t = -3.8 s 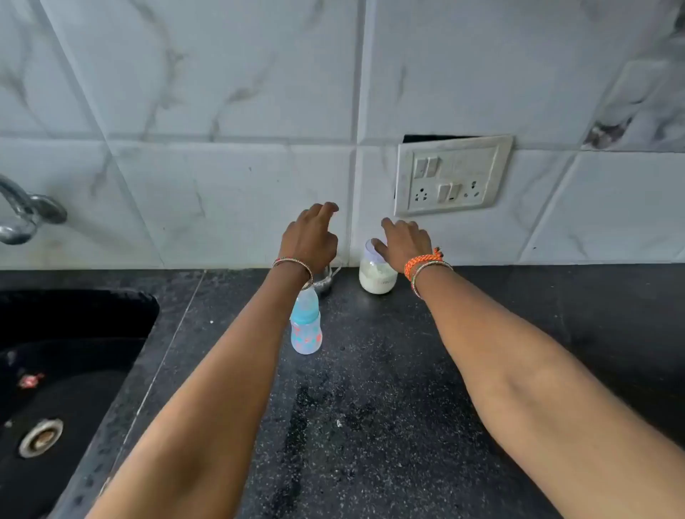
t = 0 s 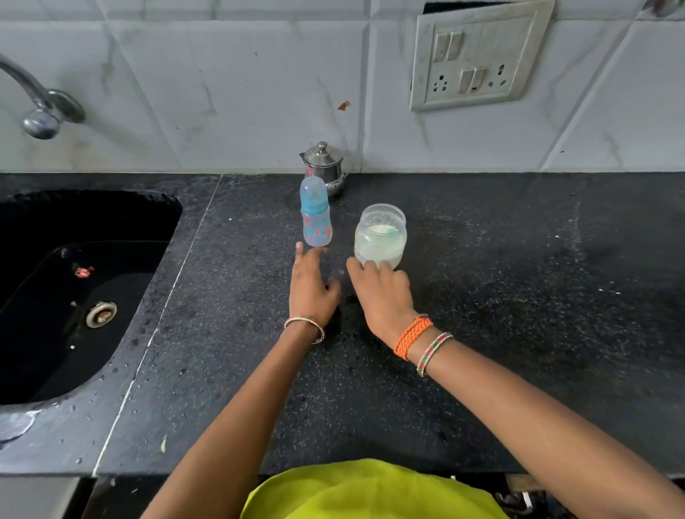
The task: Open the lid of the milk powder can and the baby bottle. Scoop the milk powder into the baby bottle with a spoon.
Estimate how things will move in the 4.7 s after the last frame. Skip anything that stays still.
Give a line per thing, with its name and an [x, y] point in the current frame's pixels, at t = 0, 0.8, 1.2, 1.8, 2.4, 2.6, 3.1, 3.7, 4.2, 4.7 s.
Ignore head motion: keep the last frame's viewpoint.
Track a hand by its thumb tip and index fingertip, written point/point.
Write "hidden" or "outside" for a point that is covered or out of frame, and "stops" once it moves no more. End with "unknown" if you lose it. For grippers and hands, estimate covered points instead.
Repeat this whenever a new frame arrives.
translucent baby bottle: [317, 227] [315, 227] [271, 248] [250, 279] [267, 274] [271, 279] [258, 306] [276, 280] stops
clear dome bottle cap: [312, 189] [295, 210] [285, 221] [304, 243] hidden hidden hidden [311, 245] stops
teal bottle ring with nipple: [315, 204] [291, 225] [278, 237] [247, 243] [257, 233] [263, 232] [266, 254] [317, 280] stops
left hand: [330, 278]/[323, 248] [314, 228]/[286, 196] [301, 251]/[283, 236] [271, 254]/[257, 244] [287, 257]/[258, 240] [294, 259]/[267, 246] [261, 297]/[287, 282] [287, 288]/[276, 254] [269, 189]/[269, 178] [322, 195]/[325, 182]
right hand: [369, 296]/[362, 286] [290, 197]/[299, 176] [276, 233]/[269, 218] [309, 248]/[300, 235] [236, 245]/[270, 244] [240, 242]/[275, 243] [282, 275]/[247, 249] [322, 290]/[317, 263] [322, 179]/[323, 167] [355, 205]/[368, 204]

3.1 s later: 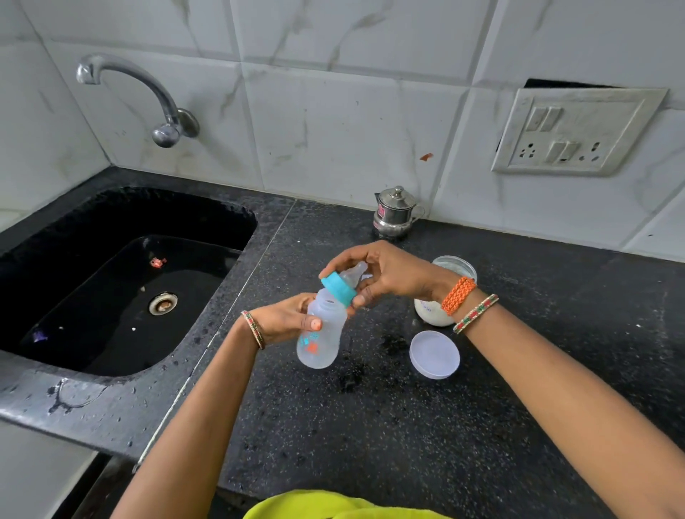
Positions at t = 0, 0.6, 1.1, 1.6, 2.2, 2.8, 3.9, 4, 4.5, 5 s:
translucent baby bottle: [321, 334] [337, 310] stops
teal bottle ring with nipple: [341, 286] [374, 318] stops
small pale green scoop: [451, 284] [451, 284] [451, 284] [451, 284] hidden hidden [466, 267] [471, 269] [451, 273] [448, 274]
left hand: [333, 327]/[352, 316] [348, 321]/[342, 285] [352, 224]/[351, 214] [398, 238]/[403, 227] [422, 270]/[437, 257] [420, 270]/[433, 255] [452, 291]/[440, 257] stops
right hand: [353, 309]/[325, 278] [378, 329]/[376, 300] [398, 222]/[399, 211] [423, 252]/[436, 253] [449, 281]/[440, 277] [447, 277]/[445, 272] [468, 263]/[469, 264] [475, 266]/[477, 265] [464, 261]/[466, 261] [455, 268]/[456, 274]

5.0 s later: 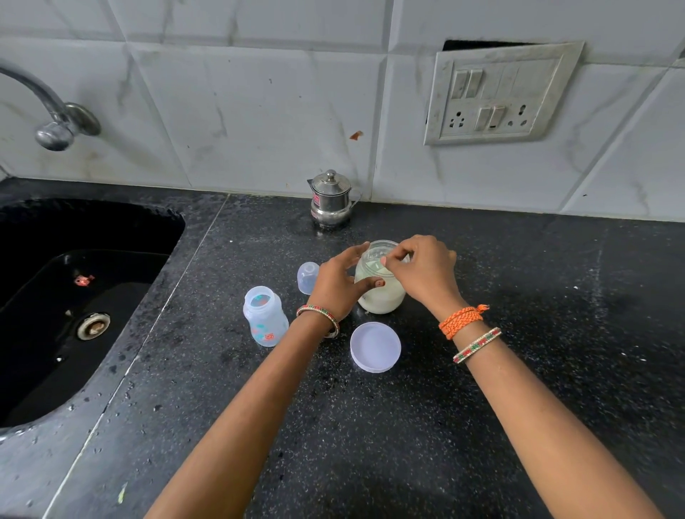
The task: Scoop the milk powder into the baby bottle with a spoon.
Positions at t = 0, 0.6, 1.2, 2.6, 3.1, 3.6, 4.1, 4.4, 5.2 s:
small pale green scoop: [378, 262] [397, 255] [406, 256] [267, 298] [267, 303] [267, 299] [265, 300] [287, 278] [383, 260]
left hand: [382, 282]/[368, 243] [380, 282]/[366, 243] [380, 283]/[365, 244] [283, 322]/[260, 301] [286, 322]/[260, 304] [287, 323]/[261, 304] [286, 324]/[261, 304] [289, 328]/[264, 301] [336, 282]/[335, 230]
right hand: [385, 254]/[387, 261] [422, 245]/[423, 253] [433, 250]/[432, 258] [281, 295]/[279, 292] [295, 294]/[281, 296] [296, 287]/[282, 287] [296, 293]/[278, 290] [322, 273]/[310, 266] [398, 247]/[398, 247]

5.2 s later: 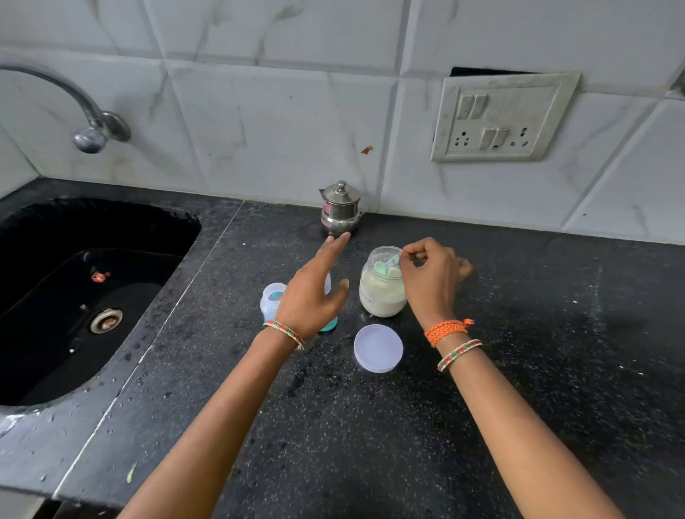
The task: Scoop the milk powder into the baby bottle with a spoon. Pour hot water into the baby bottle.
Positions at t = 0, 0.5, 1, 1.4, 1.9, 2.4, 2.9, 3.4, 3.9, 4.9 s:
translucent baby bottle: [273, 305] [273, 305] [273, 305] [273, 305] [273, 305] [273, 305] [276, 315] [268, 301] [273, 290] [278, 291]
small lidded steel pot: [340, 209] [340, 209] [340, 209] [340, 209] [339, 205] [348, 209] [330, 225] [322, 262] [328, 252] [337, 224]
left hand: [344, 282]/[346, 232] [320, 270]/[322, 224] [300, 262]/[301, 223] [303, 214]/[306, 186] [283, 212]/[292, 196] [264, 263]/[268, 236] [290, 322]/[274, 286] [286, 305]/[266, 275] [292, 293]/[274, 262] [297, 295]/[279, 265]
right hand: [403, 252]/[403, 252] [405, 267]/[408, 266] [400, 257]/[398, 260] [381, 211]/[386, 200] [348, 213]/[365, 209] [361, 211]/[378, 207] [354, 218]/[371, 214] [341, 250]/[352, 237] [338, 236]/[345, 216] [349, 214]/[354, 197]

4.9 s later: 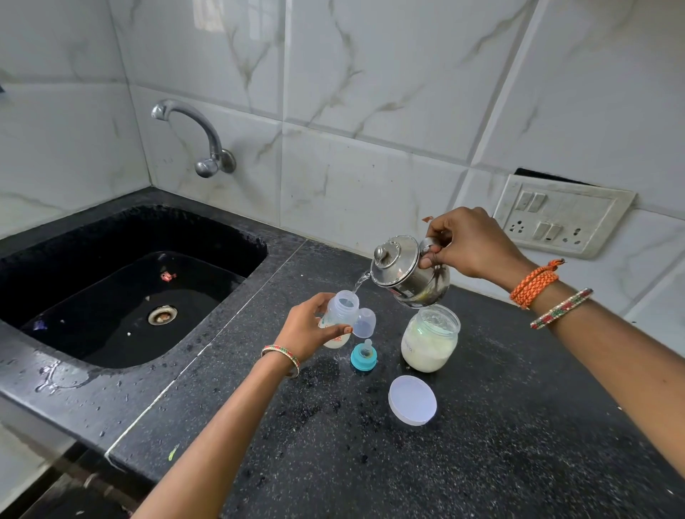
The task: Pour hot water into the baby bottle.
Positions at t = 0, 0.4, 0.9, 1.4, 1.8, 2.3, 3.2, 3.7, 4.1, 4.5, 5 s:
translucent baby bottle: [339, 319] [343, 320] [342, 317] [338, 316] [337, 320] [339, 319] [343, 319] [349, 323] [346, 326] [343, 330] [334, 347]
small lidded steel pot: [411, 272] [413, 266] [410, 266] [408, 265] [405, 263] [404, 267] [404, 274] [409, 277] [410, 275] [405, 285] [399, 287]
left hand: [352, 328]/[340, 298] [354, 329]/[343, 299] [354, 326]/[341, 296] [349, 326]/[337, 297] [348, 331]/[338, 300] [350, 330]/[339, 300] [354, 329]/[342, 296] [360, 334]/[348, 300] [356, 338]/[346, 304] [349, 340]/[343, 309] [332, 360]/[334, 330]
right hand: [420, 266]/[429, 253] [426, 260]/[433, 250] [427, 256]/[433, 252] [427, 252]/[429, 253] [427, 249]/[427, 252] [426, 251]/[426, 256] [420, 260]/[423, 259] [417, 260]/[419, 251] [420, 246]/[418, 245] [417, 270]/[425, 260] [422, 281]/[433, 272]

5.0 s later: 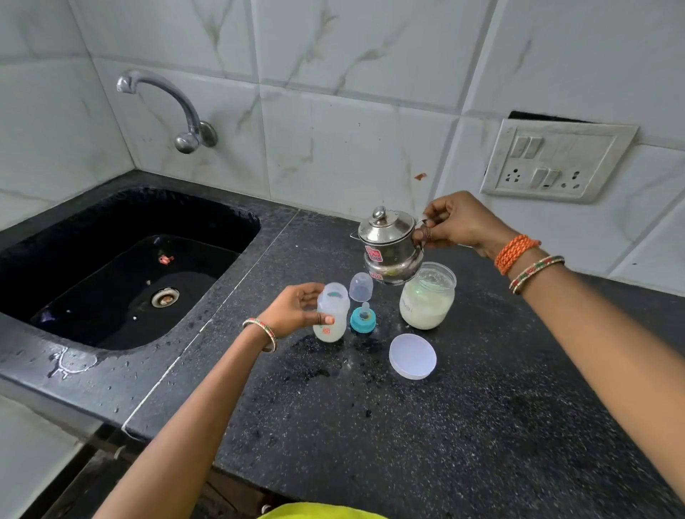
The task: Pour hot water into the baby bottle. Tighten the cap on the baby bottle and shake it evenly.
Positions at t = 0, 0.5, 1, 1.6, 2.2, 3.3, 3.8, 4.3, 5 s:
translucent baby bottle: [332, 312] [330, 317] [330, 317] [330, 317] [330, 324] stops
teal bottle ring with nipple: [363, 319] [363, 319] [363, 319] [360, 319] [329, 296] [325, 293] [327, 299] stops
small lidded steel pot: [391, 247] [403, 223] [381, 228] stops
left hand: [330, 325]/[331, 296] [334, 228]/[338, 226] [362, 226]/[365, 220] [318, 288]/[332, 270] [342, 328]/[334, 303] [337, 332]/[331, 304] stops
right hand: [414, 239]/[424, 229] [421, 228]/[433, 223] [400, 231]/[407, 222] [361, 327]/[353, 307] [333, 309]/[322, 285] [329, 310]/[311, 290] [312, 312]/[325, 277] [318, 306]/[323, 268] [327, 318]/[318, 291]

